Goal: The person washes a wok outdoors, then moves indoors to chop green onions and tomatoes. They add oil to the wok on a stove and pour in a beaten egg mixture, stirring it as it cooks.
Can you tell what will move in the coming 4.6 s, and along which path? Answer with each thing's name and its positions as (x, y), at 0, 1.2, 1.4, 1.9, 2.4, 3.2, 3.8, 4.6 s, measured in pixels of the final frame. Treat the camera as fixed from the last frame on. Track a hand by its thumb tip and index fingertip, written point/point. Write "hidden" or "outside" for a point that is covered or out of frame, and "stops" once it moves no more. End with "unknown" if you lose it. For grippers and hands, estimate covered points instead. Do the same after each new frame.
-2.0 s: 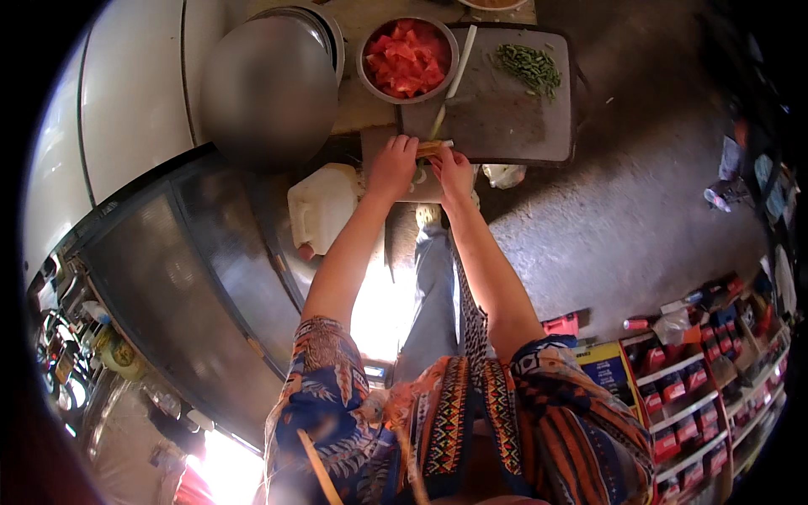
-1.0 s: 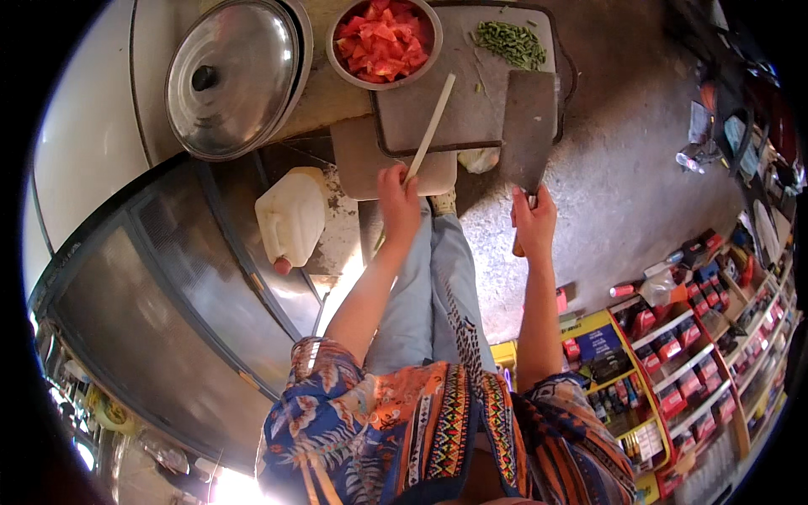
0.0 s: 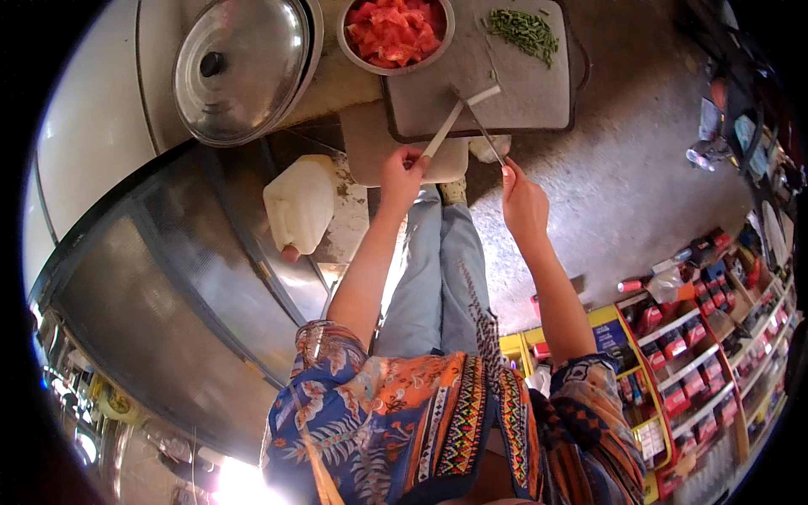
cleaver with wooden handle: (482, 130) (495, 135) (494, 133) (494, 107) (497, 126) (501, 112) (498, 119) (493, 117)
long green onion stalk: (427, 154) (421, 95) stops
left hand: (426, 158)/(421, 158) (465, 100)/(460, 102) (470, 101)/(462, 101) (467, 102)/(461, 103) (462, 111)/(460, 102) (477, 115)/(472, 108) (473, 103)/(474, 93) (469, 104)/(470, 94)
right hand: (506, 170)/(508, 160) (516, 178)/(497, 193) (513, 177)/(498, 191) (515, 145)/(498, 168) (526, 167)/(521, 157) (533, 154)/(524, 153) (528, 157)/(522, 152) (519, 145)/(513, 140)

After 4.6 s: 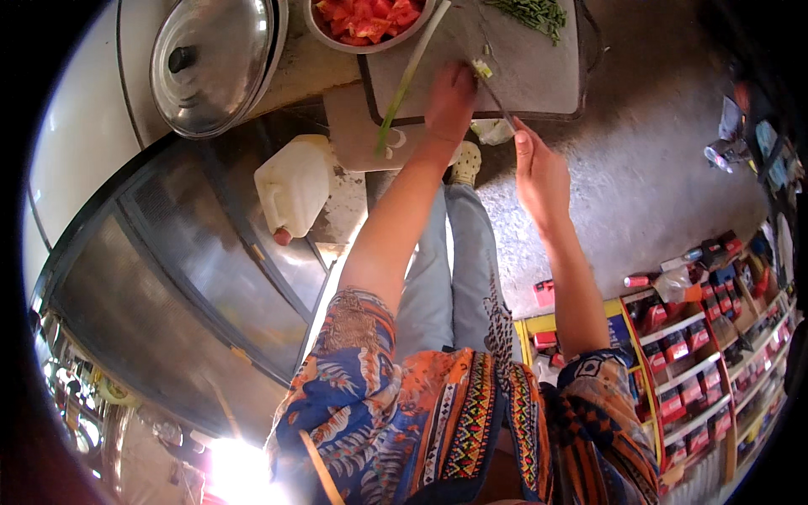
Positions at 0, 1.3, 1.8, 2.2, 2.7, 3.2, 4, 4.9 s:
cleaver with wooden handle: (495, 98) (490, 63) (484, 80) (505, 84) (518, 97) (536, 102) (517, 97) (522, 101)
short white green onion pieces: (481, 69) hidden (489, 67) (478, 67) (478, 76) (478, 76) (497, 68) (509, 81)
left hand: (470, 83)/(472, 72) (470, 84)/(471, 76) (471, 85)/(470, 74) (485, 73)/(476, 63) (489, 24)/(479, 15) (433, 47)/(456, 47) (484, 52)/(503, 42) (465, 84)/(469, 63)
right hand: (522, 131)/(518, 125) (524, 109)/(515, 125) (509, 118)/(505, 126) (532, 133)/(518, 125) (536, 158)/(547, 138) (554, 150)/(539, 182) (520, 134)/(522, 166) (512, 145)/(511, 168)

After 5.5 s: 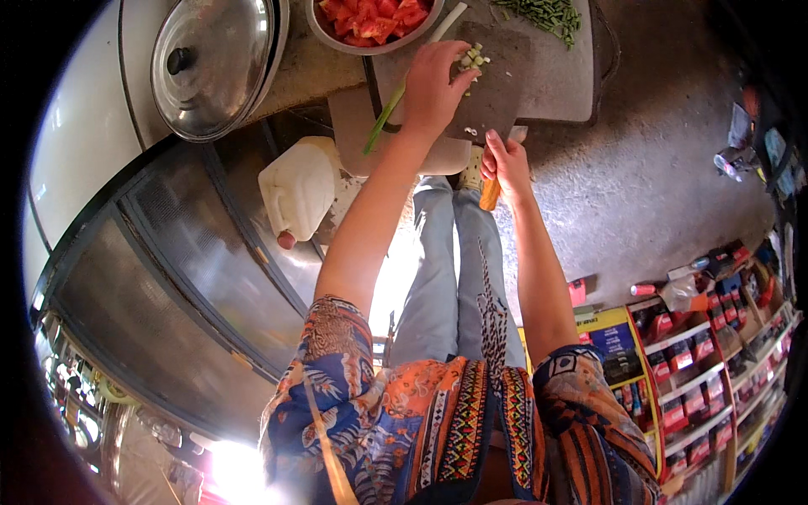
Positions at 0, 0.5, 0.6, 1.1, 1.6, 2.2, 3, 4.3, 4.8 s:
slim steel knife: hidden hidden hidden hidden hidden (202, 372) (195, 397) hidden hidden
left hand: (470, 68)/(464, 49) (469, 77)/(463, 46) (454, 77)/(458, 49) (417, 103)/(433, 90) (401, 310)/(396, 311) (390, 342)/(399, 342) (285, 430)/(276, 423) (243, 428)/(241, 432) (241, 429)/(241, 432)
right hand: (490, 131)/(490, 152) (506, 108)/(477, 132) (506, 108)/(478, 126) (504, 120)/(499, 127) (525, 83)/(520, 75) (319, 312)/(315, 294) (195, 424)/(189, 429) (105, 368)/(91, 363) (102, 369)/(91, 359)

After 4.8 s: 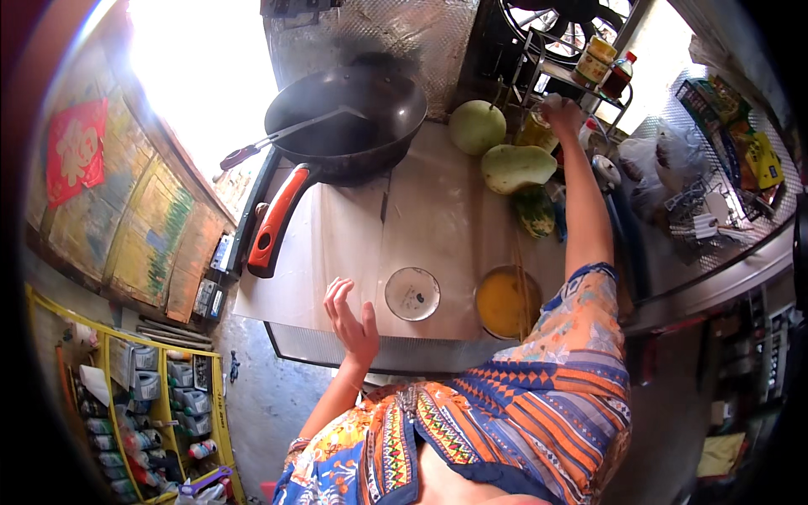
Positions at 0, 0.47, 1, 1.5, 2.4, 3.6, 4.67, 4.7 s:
clear bottle of yellow cooking oil: (539, 129) (550, 146) (360, 365) (289, 366) (322, 391) (509, 247) (451, 99) (449, 99)
left hand: (366, 303)/(352, 285) (430, 315)/(407, 266) (383, 398)/(341, 334) (311, 389)/(261, 346) (324, 419)/(292, 369) (274, 301)/(253, 251) (292, 242)/(318, 226) (292, 242)/(319, 226)
right hand: (537, 104)/(554, 103) (602, 102)/(600, 77) (353, 401)/(340, 257) (355, 350)/(235, 323) (373, 361)/(316, 333) (466, 282)/(480, 232) (487, 112)/(478, 83) (486, 110)/(477, 82)

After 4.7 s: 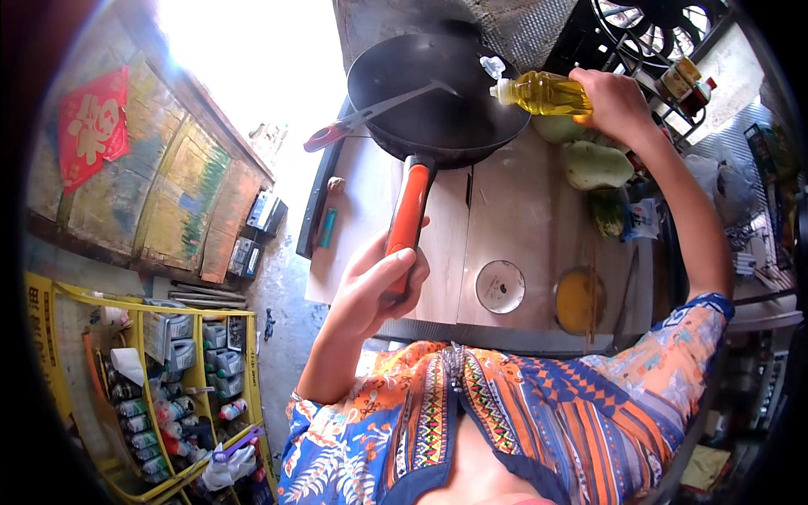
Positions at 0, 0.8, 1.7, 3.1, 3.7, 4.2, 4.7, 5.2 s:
clear bottle of yellow cooking oil: (550, 95) (537, 91) (537, 81) (550, 93) (528, 85) (531, 80) (542, 78) (556, 84)
right hand: (584, 114)/(581, 84) (574, 87)/(567, 71) (574, 59)/(571, 56) (584, 84)/(582, 72) (568, 70)/(565, 61) (569, 63)/(565, 55) (586, 62)/(581, 55) (596, 70)/(591, 59)

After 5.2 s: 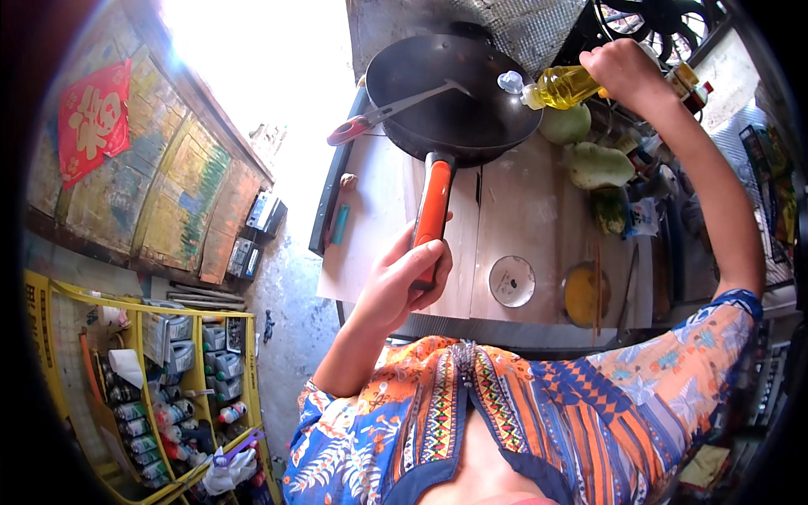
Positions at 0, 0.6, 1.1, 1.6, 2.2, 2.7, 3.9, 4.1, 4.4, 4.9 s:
clear bottle of yellow cooking oil: (568, 87) (600, 123) (677, 246) (641, 263) stops
pair of wooden chopsticks: (597, 284) (597, 284) (597, 284) (597, 284) (597, 284) (597, 284) (601, 297) (600, 294) (611, 334) (595, 320)
left hand: (436, 242)/(449, 220) (425, 240)/(442, 218) (412, 238)/(429, 217) (417, 247)/(433, 223) (431, 244)/(448, 223) (436, 245)/(452, 222) (558, 315)/(552, 304) (557, 308)/(557, 304) (572, 332)/(575, 328) (594, 336)/(600, 335)
right hand: (602, 75)/(599, 65) (580, 139)/(587, 129) (655, 244)/(663, 233) (624, 261)/(634, 251) (625, 299)/(636, 294) (610, 335)/(611, 328) (577, 328)/(583, 320) (575, 323)/(581, 316) (598, 346)/(606, 344) (600, 362)/(601, 354)

